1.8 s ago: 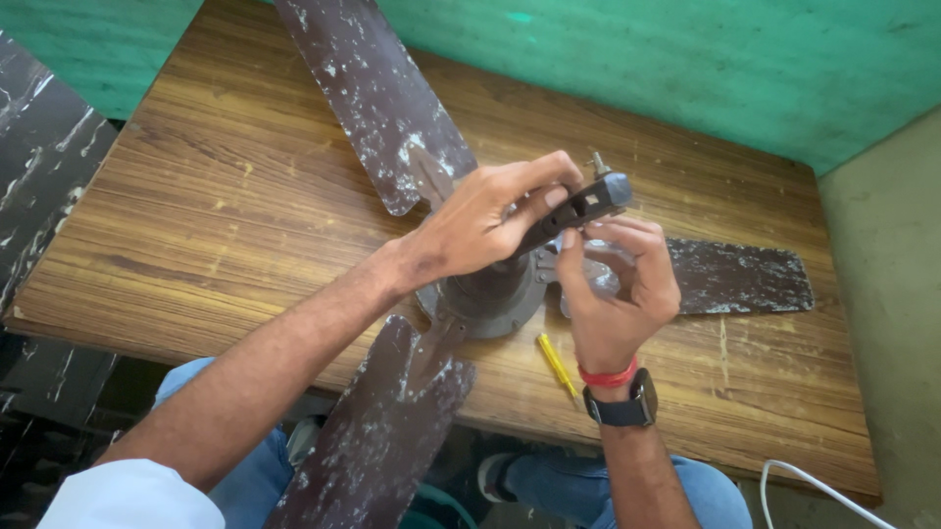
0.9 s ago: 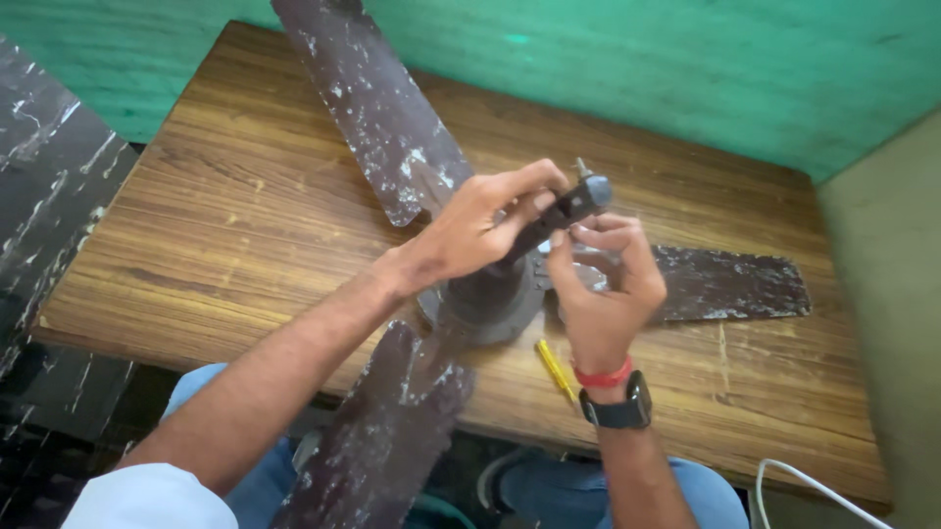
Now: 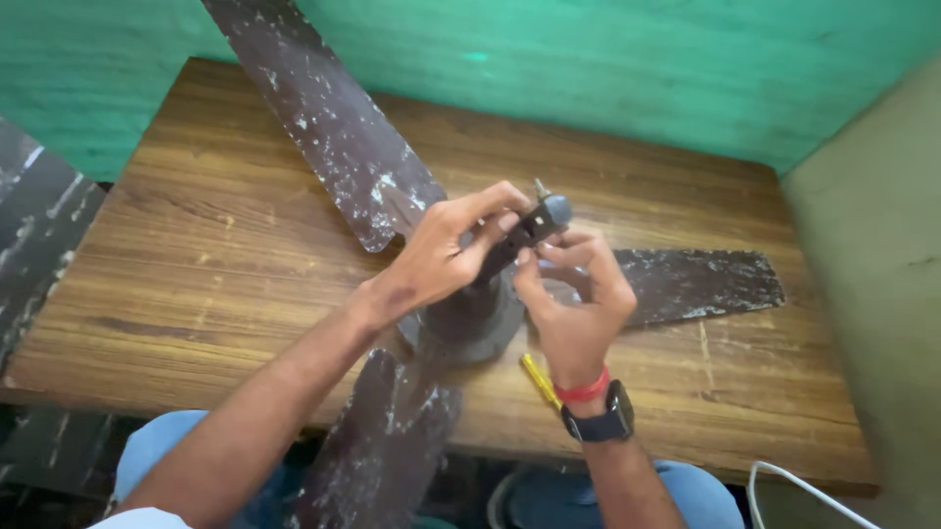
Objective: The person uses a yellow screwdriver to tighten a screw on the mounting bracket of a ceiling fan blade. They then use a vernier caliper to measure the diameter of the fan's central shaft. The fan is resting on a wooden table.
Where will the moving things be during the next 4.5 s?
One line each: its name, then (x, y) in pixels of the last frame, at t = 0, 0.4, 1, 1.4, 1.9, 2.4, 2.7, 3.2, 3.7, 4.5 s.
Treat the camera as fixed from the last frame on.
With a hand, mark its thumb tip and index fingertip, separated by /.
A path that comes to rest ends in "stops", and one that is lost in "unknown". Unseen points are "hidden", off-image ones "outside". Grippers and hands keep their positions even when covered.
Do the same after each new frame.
small metal bolt with nut: (532, 244) (535, 242) (531, 256) (530, 264) stops
left hand: (513, 217)/(525, 204) (509, 216)/(518, 199) (500, 240)/(525, 220) (495, 244)/(516, 225) (498, 244)/(519, 226) (499, 245)/(515, 227) (499, 247)/(509, 229) stops
right hand: (523, 256)/(545, 260) (526, 255)/(547, 246) (528, 265)/(550, 256) (525, 276)/(557, 264) (533, 284)/(558, 274) (529, 281)/(549, 272) stops

